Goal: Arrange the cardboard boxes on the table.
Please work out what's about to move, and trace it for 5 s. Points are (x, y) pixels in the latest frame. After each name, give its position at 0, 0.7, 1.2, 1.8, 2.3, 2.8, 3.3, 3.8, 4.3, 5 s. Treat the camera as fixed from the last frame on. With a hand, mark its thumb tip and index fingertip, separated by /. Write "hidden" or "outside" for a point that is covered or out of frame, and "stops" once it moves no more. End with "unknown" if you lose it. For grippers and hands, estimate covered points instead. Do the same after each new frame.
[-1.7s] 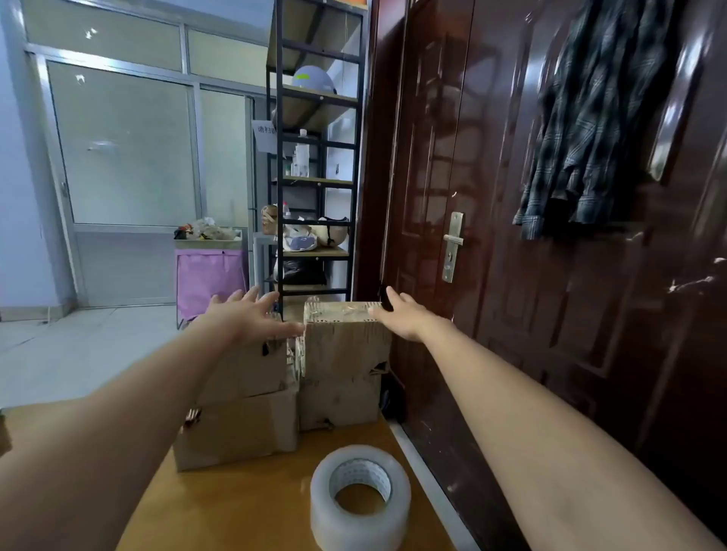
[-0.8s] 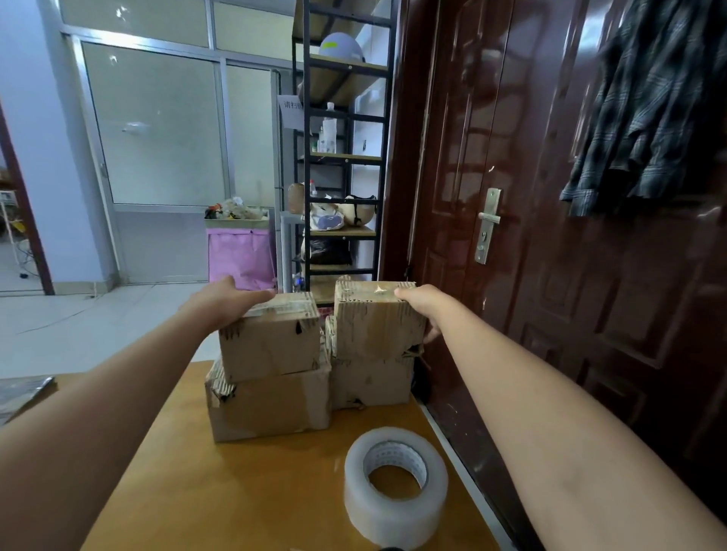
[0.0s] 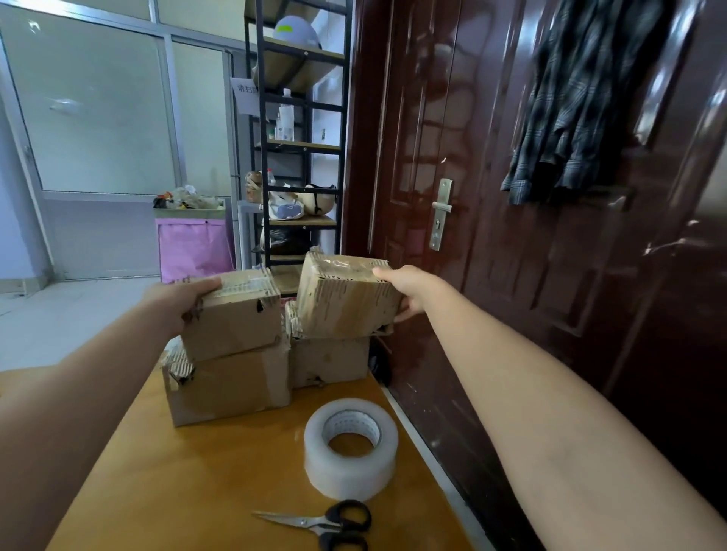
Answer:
small cardboard box with brown tape: (346, 298) (370, 351) (360, 354) (355, 356) (351, 360) (347, 372) stops
small cardboard box with striped top: (232, 315) (260, 382) (247, 413) (239, 417) stops
roll of clear packing tape: (350, 448) (350, 448) (350, 448) (350, 448) (362, 453) (365, 452) (391, 496) (390, 491) (422, 527) outside
left hand: (225, 280)/(200, 291) (259, 343)/(236, 352) (246, 378)/(215, 375) (225, 362)/(176, 366) (397, 428)/(369, 420) (410, 468)/(389, 464) (425, 531)/(411, 514) (341, 430)/(349, 448) (357, 467)/(362, 447) (358, 470)/(361, 450)
right hand: (370, 270)/(384, 282) (393, 325)/(400, 340) (382, 326)/(393, 339) (372, 328)/(393, 335) (375, 345)/(393, 353) (383, 361)/(396, 364) (404, 369)/(409, 369) (408, 481)/(404, 442) (449, 509)/(440, 476) (424, 526)/(416, 511)

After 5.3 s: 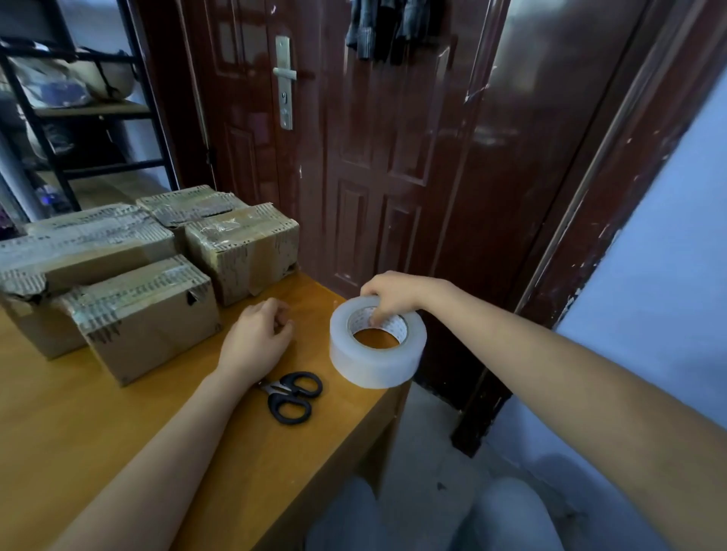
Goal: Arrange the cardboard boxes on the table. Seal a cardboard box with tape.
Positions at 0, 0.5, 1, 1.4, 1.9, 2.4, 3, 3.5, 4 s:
small cardboard box with brown tape: (243, 250) (243, 250) (254, 250) (268, 274) (274, 287) (279, 277) (284, 273) (296, 276) (294, 285)
left hand: (291, 315)/(288, 303) (290, 312)/(288, 300) (291, 307)/(286, 306) (261, 288)/(246, 293) (272, 282)/(256, 269) (283, 298)/(275, 285) (293, 296)/(273, 283) (291, 281)/(270, 270) (314, 256)/(309, 241)
right hand: (368, 324)/(366, 316) (304, 227)/(309, 208) (277, 229)/(304, 232) (334, 259)/(332, 246) (278, 284)/(269, 268) (280, 281)/(286, 275) (318, 283)/(285, 277) (333, 261)/(323, 264) (358, 381)/(366, 351)

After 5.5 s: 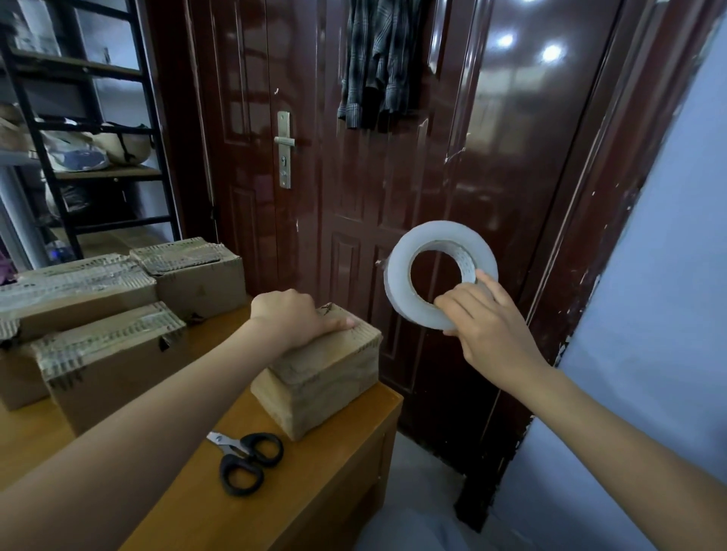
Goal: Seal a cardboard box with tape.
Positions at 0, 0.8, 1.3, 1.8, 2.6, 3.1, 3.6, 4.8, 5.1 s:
small cardboard box with brown tape: (319, 370) (350, 382) stops
roll of clear packing tape: (441, 275) (426, 275) (424, 266) (406, 268) (392, 245) (395, 242) (452, 306) (435, 352) (425, 358)
left hand: (357, 320)/(301, 325) (371, 255)/(367, 299) (362, 246)/(368, 278) (367, 262)/(365, 237) (332, 237)/(343, 248) (332, 250)/(342, 241) (287, 271)/(289, 274) (290, 337)/(288, 348) (306, 352)/(305, 367)
right hand: (456, 324)/(443, 301) (457, 295)/(436, 296) (454, 297)/(430, 288) (427, 314)/(408, 272) (414, 196)/(394, 191) (417, 234)/(444, 189) (462, 289)/(409, 277) (460, 340)/(401, 326) (448, 347)/(395, 337)

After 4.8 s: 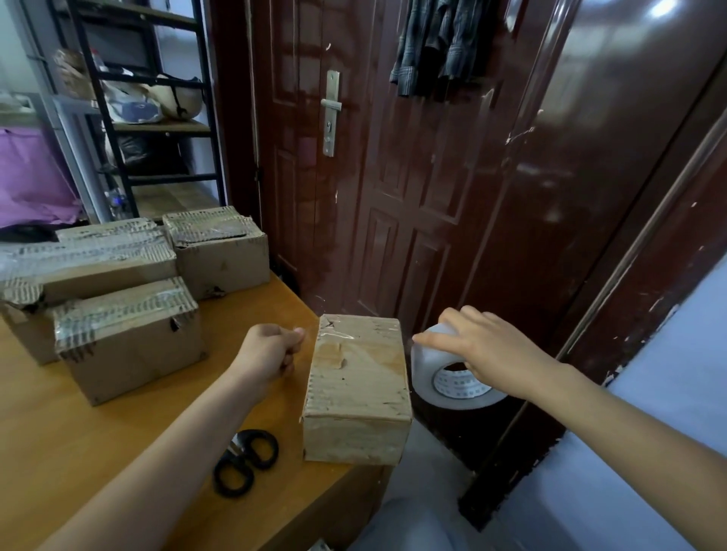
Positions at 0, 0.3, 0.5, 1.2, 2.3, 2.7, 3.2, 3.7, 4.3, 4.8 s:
small cardboard box with brown tape: (357, 389) (357, 389) (357, 389) (359, 388) (323, 368) (328, 366) (331, 362) (341, 353) (321, 354) (321, 362)
roll of clear packing tape: (458, 366) (446, 371) (448, 375) (447, 374) (387, 285) (349, 267) (381, 276) (480, 438) (438, 389) (423, 378)
left hand: (303, 330)/(299, 343) (318, 348)/(315, 364) (316, 345)/(309, 345) (344, 330)/(337, 324) (327, 325)/(345, 317) (360, 358)/(332, 340) (347, 351)/(324, 332) (348, 350)/(323, 330) (305, 303)/(312, 310) (336, 332)/(332, 313)
right hand: (489, 360)/(423, 335) (473, 366)/(415, 346) (453, 351)/(399, 332) (448, 344)/(398, 329) (372, 243)/(349, 212) (361, 283)/(373, 224) (412, 286)/(386, 219) (494, 406)/(423, 390) (454, 351)/(384, 341) (433, 344)/(368, 337)

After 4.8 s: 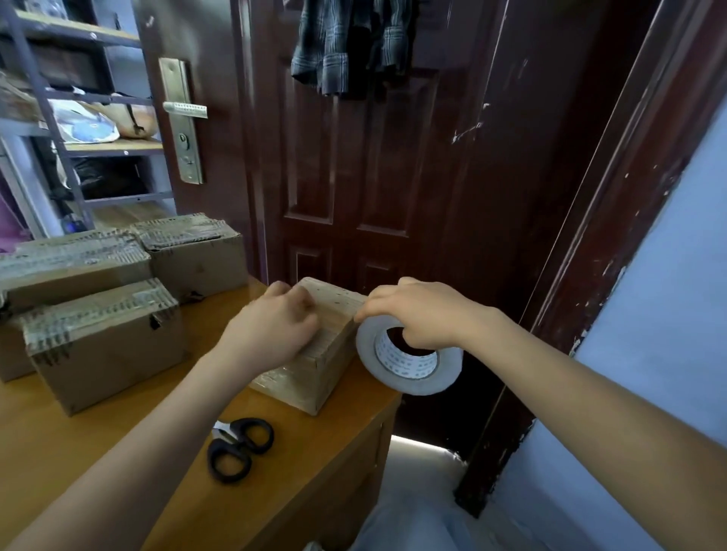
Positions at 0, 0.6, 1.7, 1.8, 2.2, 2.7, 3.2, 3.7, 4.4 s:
small cardboard box with brown tape: (309, 347) (301, 346) (290, 348) (291, 348) (291, 344) (295, 334) (297, 335) (285, 347) (294, 348)
roll of clear packing tape: (409, 349) (396, 298) (300, 247) (297, 248) (321, 253) (448, 389) (433, 348) (386, 355) (388, 322)
left hand: (321, 313)/(315, 298) (323, 301)/(310, 305) (314, 309)/(279, 290) (313, 311)/(276, 293) (315, 310)/(272, 289) (314, 310)/(273, 273) (293, 287)/(286, 279) (266, 299)/(278, 286) (326, 312)/(302, 295)
right hand: (415, 315)/(352, 317) (386, 255)/(330, 231) (313, 263)/(327, 201) (314, 265)/(315, 201) (349, 256)/(304, 191) (452, 364)/(381, 358) (442, 320)/(366, 312) (392, 324)/(324, 320) (385, 288)/(318, 281)

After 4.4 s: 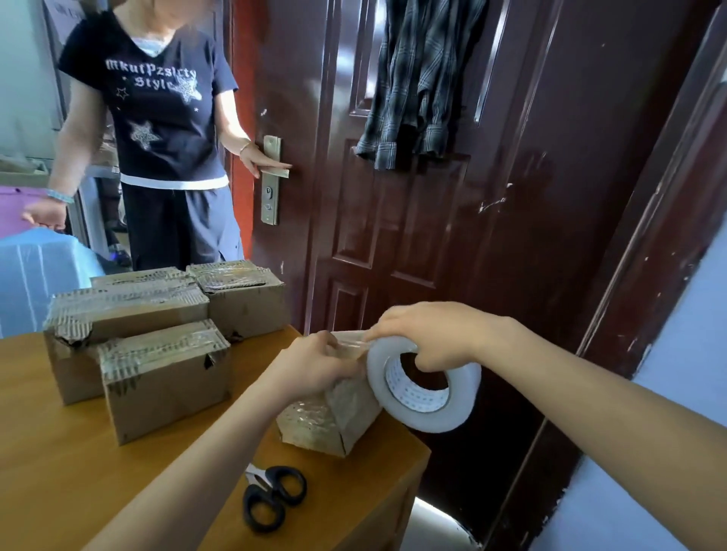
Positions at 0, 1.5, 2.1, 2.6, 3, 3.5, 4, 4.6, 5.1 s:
small cardboard box with brown tape: (331, 398) (297, 388) (309, 378) (321, 384) (308, 384) (300, 388) (299, 388) (303, 385) (302, 368)
roll of clear packing tape: (423, 381) (317, 296) (428, 414) (434, 415) (414, 390) (385, 354) (389, 360) (456, 434) (438, 403)
left hand: (365, 366)/(340, 346) (328, 353)/(282, 310) (334, 358)/(283, 310) (338, 351)/(324, 371) (321, 338)/(339, 316) (348, 376)/(326, 315) (341, 374)/(324, 315) (338, 373)/(320, 325) (317, 339)/(317, 346)
right hand: (421, 348)/(360, 336) (326, 311)/(321, 255) (429, 402)/(373, 366) (436, 401)/(376, 371) (404, 366)/(352, 339) (396, 348)/(395, 292) (394, 374)/(430, 324) (472, 420)/(412, 374) (445, 379)/(385, 359)

